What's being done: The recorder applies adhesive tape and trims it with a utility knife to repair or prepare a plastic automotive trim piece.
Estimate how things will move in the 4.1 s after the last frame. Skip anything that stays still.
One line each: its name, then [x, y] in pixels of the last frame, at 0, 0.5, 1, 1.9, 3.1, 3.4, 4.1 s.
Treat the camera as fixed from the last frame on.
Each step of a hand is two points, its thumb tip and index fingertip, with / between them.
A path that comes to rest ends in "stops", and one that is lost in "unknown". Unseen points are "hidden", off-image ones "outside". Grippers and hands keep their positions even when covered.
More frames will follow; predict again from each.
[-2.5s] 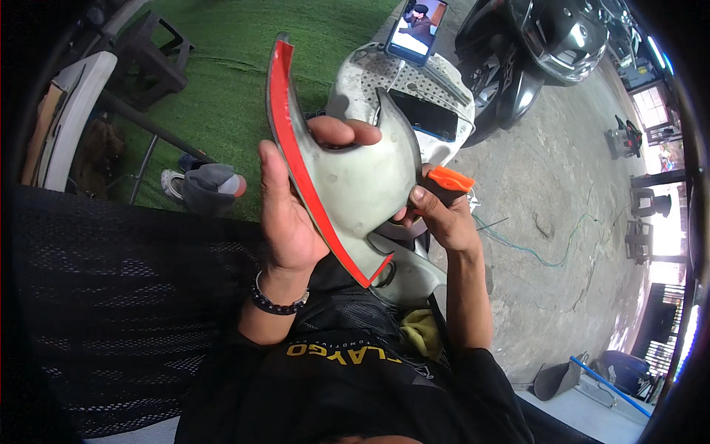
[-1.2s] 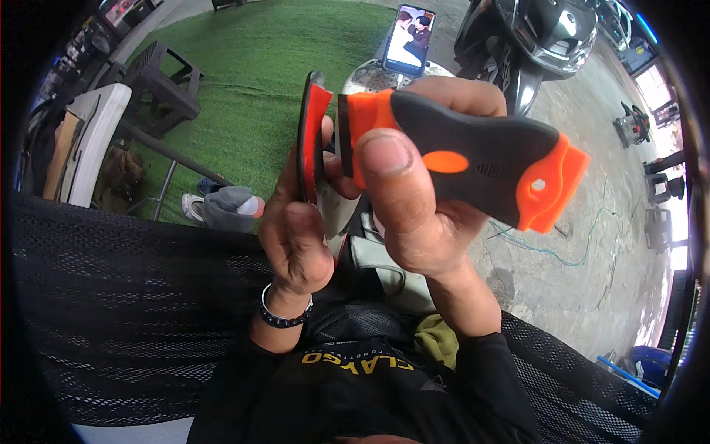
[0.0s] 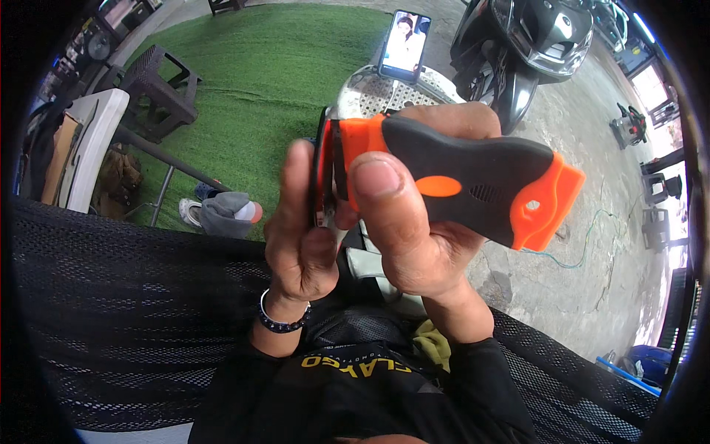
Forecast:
grey plastic trim piece with red tape edge: [330, 189] [321, 195] [330, 209] [319, 214] [334, 225] [343, 226] [351, 223]
orange and black scraper knife: [457, 181] [448, 203] [445, 234] [409, 257] [439, 200] [443, 201] [450, 201]
left hand: [320, 238]/[301, 140] [309, 239]/[290, 154] [318, 254]/[302, 161] [297, 238]/[313, 181] [289, 204]/[301, 132] [309, 216]/[325, 144] [326, 221]/[333, 143]
right hand: [363, 173]/[404, 122] [341, 201]/[396, 163] [349, 229]/[408, 200] [327, 235]/[362, 222] [356, 187]/[367, 166] [362, 188]/[373, 169] [374, 191]/[383, 166]

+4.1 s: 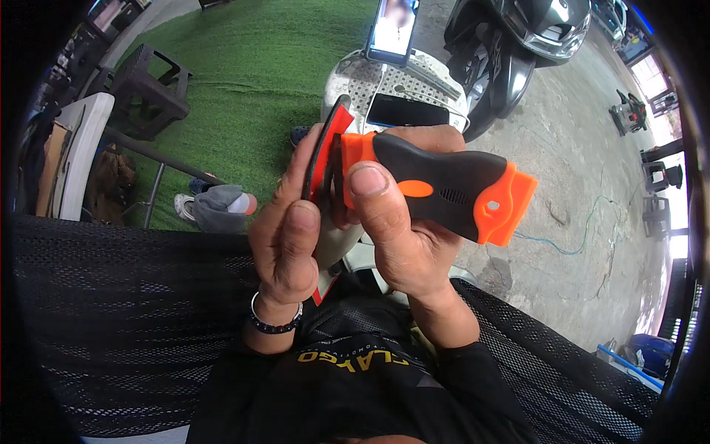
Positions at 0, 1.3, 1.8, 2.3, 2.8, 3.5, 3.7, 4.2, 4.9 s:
grey plastic trim piece with red tape edge: [330, 213] [322, 211] [326, 212] [324, 210] [327, 210] [329, 216] [335, 216] [344, 217] [320, 217]
orange and black scraper knife: [435, 188] [430, 188] [435, 190] [426, 204] [425, 207] [426, 242] [449, 232] [455, 211] [418, 234]
left hand: [299, 213]/[311, 129] [296, 215]/[303, 134] [303, 220]/[310, 141] [298, 222]/[304, 140] [301, 217]/[306, 136] [289, 222]/[302, 137] [295, 223]/[313, 147] [315, 238]/[324, 150] [292, 235]/[307, 154]
right hand: [349, 179]/[360, 151] [347, 172]/[363, 149] [347, 178]/[366, 151] [339, 191]/[366, 165] [340, 195]/[375, 173] [341, 212]/[367, 197] [357, 219]/[389, 197] [380, 198]/[400, 173] [333, 207]/[356, 197]

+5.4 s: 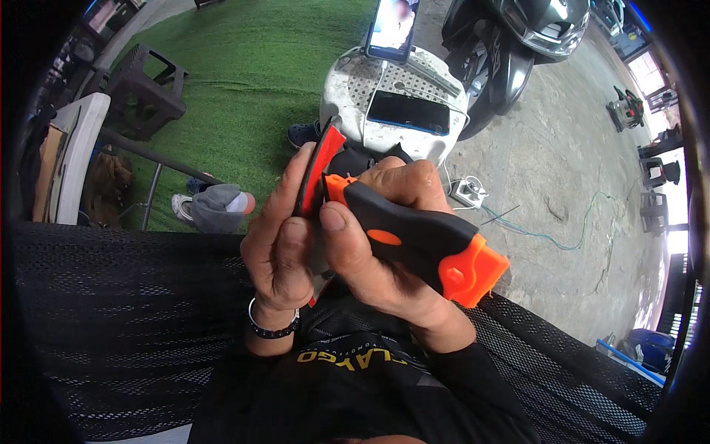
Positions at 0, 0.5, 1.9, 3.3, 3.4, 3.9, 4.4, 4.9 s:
grey plastic trim piece with red tape edge: [315, 216] [330, 230] [341, 223] [358, 193] [358, 193] [360, 196] [352, 219] [338, 235]
orange and black scraper knife: [410, 235] [463, 207] [438, 192] [441, 178] [448, 173] [440, 197] [410, 236] [420, 249]
left hand: [282, 224]/[295, 149] [272, 194]/[304, 130] [315, 212]/[322, 137] [353, 202]/[358, 151] [353, 204]/[357, 152] [361, 206]/[365, 151] [340, 201]/[349, 147] [283, 176]/[318, 131]
right hand: [329, 212]/[345, 202] [410, 188]/[411, 169] [396, 168]/[377, 162] [382, 157]/[385, 146] [386, 155]/[390, 144] [382, 159]/[399, 156] [373, 168]/[391, 165] [377, 180]/[387, 174]

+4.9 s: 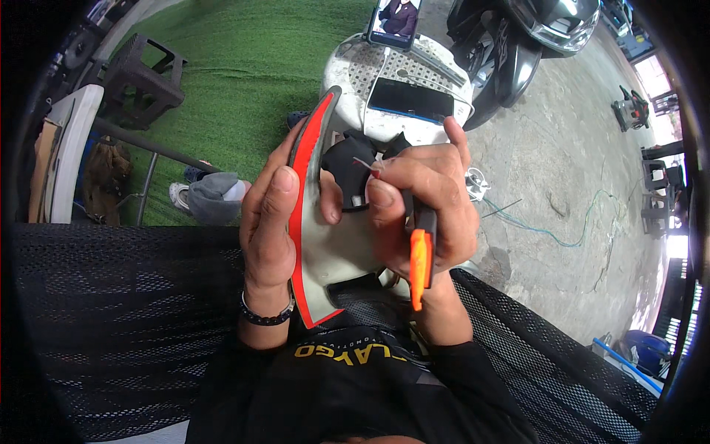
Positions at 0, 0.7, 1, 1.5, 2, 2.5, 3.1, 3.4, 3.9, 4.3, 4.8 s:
grey plastic trim piece with red tape edge: [335, 231] [309, 213] [313, 214] [316, 216] [319, 217] [316, 218] [316, 217] [318, 212] [332, 201] [331, 206] [328, 207]
orange and black scraper knife: [423, 250] [519, 187] [516, 184] [504, 180] [495, 180] [478, 175] [471, 177] [471, 177] [426, 201] [428, 211] [417, 212]
left hand: [276, 168]/[316, 119] [257, 149]/[288, 130] [258, 150]/[292, 131] [264, 151]/[295, 132] [269, 152]/[300, 134] [266, 153]/[298, 135] [263, 154]/[298, 135] [264, 146]/[301, 128] [258, 131]/[299, 105] [251, 139]/[293, 112] [251, 144]/[292, 123]
right hand: [377, 173]/[389, 167] [501, 168]/[497, 170] [501, 166]/[498, 169] [489, 166]/[486, 167] [481, 165]/[477, 166] [463, 164]/[457, 167] [453, 167]/[450, 168] [454, 165]/[451, 166] [394, 196]/[393, 189] [389, 209]/[387, 200] [382, 211]/[382, 196]

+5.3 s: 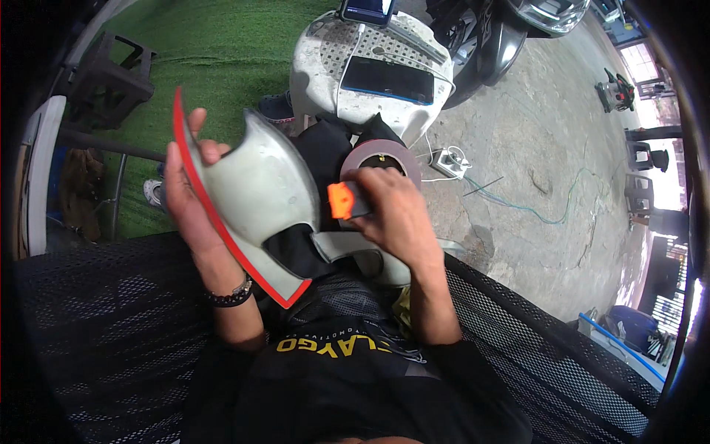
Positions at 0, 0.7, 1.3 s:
grey plastic trim piece with red tape edge: [253, 192] [226, 197] [242, 184]
orange and black scraper knife: [353, 200] [313, 259] [313, 259]
left hand: [171, 150]/[201, 112] [152, 157]/[174, 115] [169, 149]/[192, 116]
right hand: [363, 216]/[355, 178] [401, 187]/[411, 165] [357, 210]/[358, 182]

